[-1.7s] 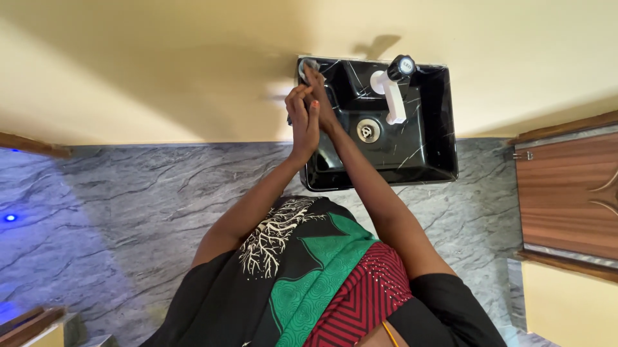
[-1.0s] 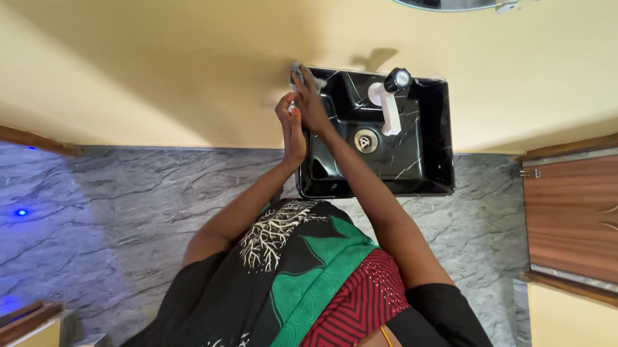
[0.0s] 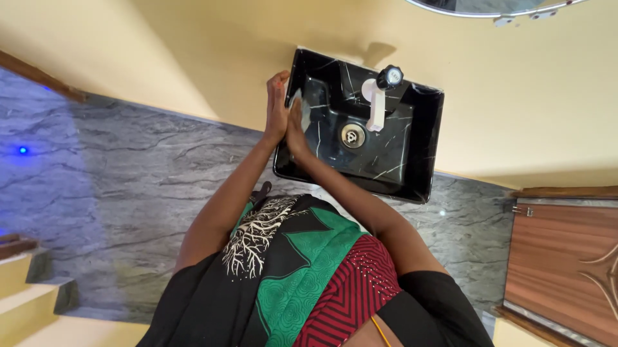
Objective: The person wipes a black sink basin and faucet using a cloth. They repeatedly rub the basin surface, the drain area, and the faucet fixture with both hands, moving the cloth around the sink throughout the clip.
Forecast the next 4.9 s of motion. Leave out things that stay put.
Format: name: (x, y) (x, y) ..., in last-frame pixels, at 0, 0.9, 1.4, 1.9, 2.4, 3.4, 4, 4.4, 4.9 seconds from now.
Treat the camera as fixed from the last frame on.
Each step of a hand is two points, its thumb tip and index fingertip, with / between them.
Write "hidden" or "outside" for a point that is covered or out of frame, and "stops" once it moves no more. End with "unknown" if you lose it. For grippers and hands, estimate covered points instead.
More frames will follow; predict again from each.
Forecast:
grey patterned cloth: (300, 111) (316, 165) (392, 159) (336, 163) (348, 167) (309, 162) (321, 153) (312, 128) (315, 91)
left hand: (276, 86)/(285, 75) (310, 161)/(301, 143) (309, 158)/(302, 139) (303, 151)/(298, 139) (302, 162)/(301, 142) (306, 153)/(313, 136) (296, 134)/(293, 134) (288, 123)/(281, 108) (286, 121)/(281, 111)
right hand: (287, 111)/(297, 98) (301, 183)/(302, 171) (367, 176)/(375, 160) (326, 188)/(326, 173) (339, 191)/(336, 179) (322, 164)/(321, 156) (346, 149)/(348, 150) (312, 162)/(309, 141) (305, 99)/(305, 84)

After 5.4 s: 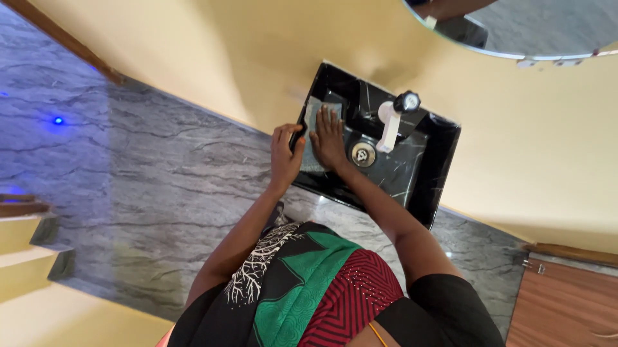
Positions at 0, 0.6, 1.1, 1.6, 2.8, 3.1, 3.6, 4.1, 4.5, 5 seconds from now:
grey patterned cloth: (321, 123) (322, 116) (333, 109) (324, 68) (344, 123) (344, 123) (344, 122) (340, 125) (341, 121) (322, 170)
left hand: (304, 138)/(299, 127) (305, 143)/(303, 133) (312, 152)/(311, 141) (316, 161)/(317, 149) (336, 109)/(334, 93) (338, 106)/(336, 88) (335, 107)/(338, 89) (341, 104)/(333, 99) (345, 107)/(340, 108) (343, 112)/(336, 110)
right hand: (313, 130)/(321, 109) (306, 150)/(311, 126) (319, 137)/(322, 116) (320, 92)/(318, 71) (321, 152)/(330, 128) (318, 151)/(328, 125) (316, 150)/(328, 125) (317, 152)/(329, 126) (319, 147)/(328, 124) (321, 188)/(316, 171)

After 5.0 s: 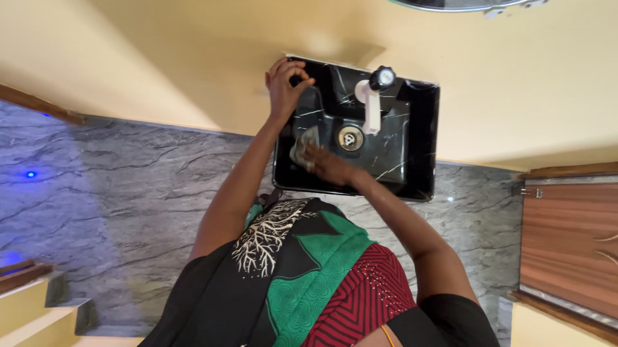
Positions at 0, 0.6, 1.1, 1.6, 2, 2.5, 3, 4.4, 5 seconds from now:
grey patterned cloth: (305, 147) (300, 85) (302, 80) (303, 91) (301, 88) (297, 91) (294, 114) (296, 108) (286, 85)
left hand: (312, 83)/(304, 83) (296, 97)/(293, 91) (297, 88)/(288, 86) (300, 92)/(292, 79) (292, 89)/(275, 76) (283, 89)/(277, 87) (242, 82)/(253, 93) (257, 82)/(266, 81) (268, 96)/(260, 86)
right hand: (308, 166)/(299, 150) (291, 115)/(293, 96) (295, 108)/(293, 89) (310, 82)/(297, 86) (320, 73)/(307, 75) (274, 115)/(277, 92) (289, 141)/(283, 124) (289, 127)/(291, 121) (264, 92)/(281, 65)

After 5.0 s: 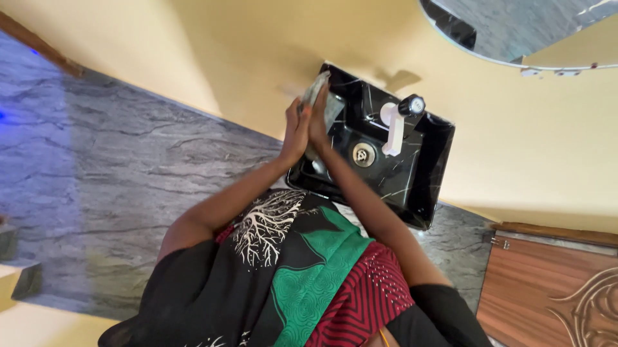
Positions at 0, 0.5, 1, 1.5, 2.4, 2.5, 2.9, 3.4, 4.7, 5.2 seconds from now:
grey patterned cloth: (323, 104) (326, 79) (276, 95) (334, 117) (339, 96) (340, 93) (328, 134) (335, 118) (348, 108) (312, 155)
left hand: (305, 110)/(298, 99) (300, 120)/(302, 110) (294, 119)/(295, 110) (334, 117)/(334, 96) (343, 106)/(331, 83) (342, 107)/(331, 81) (328, 160)/(318, 125) (332, 134)/(326, 108) (351, 109)/(341, 89) (307, 152)/(314, 149)
right hand: (302, 106)/(323, 85) (308, 98)/(329, 74) (303, 120)/(301, 93) (334, 148)/(339, 133) (342, 104)/(343, 94) (341, 104)/(342, 94) (325, 158)/(332, 137) (332, 133)/(337, 118) (335, 174)/(334, 162) (328, 160)/(320, 156)

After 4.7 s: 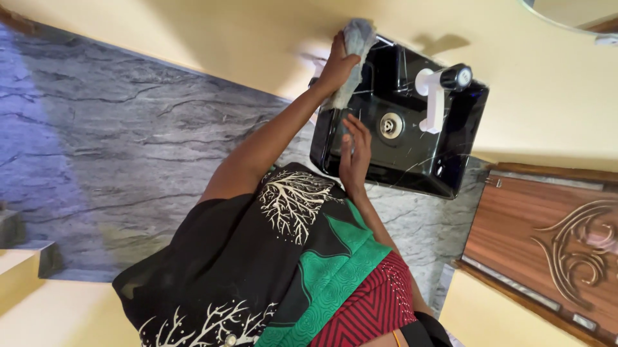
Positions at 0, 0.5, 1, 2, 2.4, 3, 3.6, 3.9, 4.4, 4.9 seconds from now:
grey patterned cloth: (353, 56) (313, 111) (291, 112) (280, 132) (312, 136) (249, 116) (302, 145) (326, 156) (296, 148) (295, 151)
left hand: (357, 58)/(345, 32) (308, 108)/(315, 104) (280, 98)/(292, 94) (289, 145)/(268, 123) (317, 148)/(318, 129) (250, 131)/(249, 118) (312, 154)/(320, 144) (332, 169)/(342, 160) (257, 154)/(264, 142) (260, 155)/(264, 146)
right hand: (345, 137)/(343, 123) (337, 122)/(328, 116) (333, 118)/(321, 114) (303, 145)/(303, 134) (342, 154)/(342, 148) (260, 133)/(254, 109) (322, 160)/(326, 141) (342, 178)/(348, 155) (271, 154)/(269, 126) (270, 156)/(266, 128)

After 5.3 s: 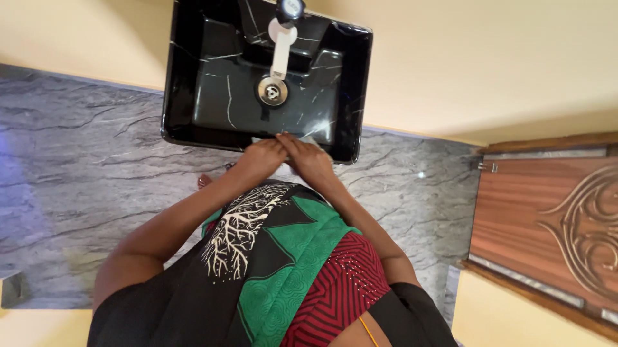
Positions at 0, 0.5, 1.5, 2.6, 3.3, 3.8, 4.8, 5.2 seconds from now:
grey patterned cloth: (288, 156) (345, 157) (342, 70) (350, 31) (334, 81) (336, 55) (353, 94) (294, 117)
left hand: (278, 159)/(282, 149) (330, 166)/(339, 151) (322, 147)/(333, 128) (315, 94)/(323, 79) (319, 97)/(321, 92) (281, 110)/(283, 94) (279, 101)/(272, 82) (278, 89)/(269, 68)
right hand: (284, 161)/(280, 134) (348, 172)/(355, 161) (359, 47)/(373, 28) (357, 40)/(375, 12) (311, 106)/(318, 84) (319, 75)/(326, 53) (342, 119)/(344, 98) (282, 141)/(273, 127)

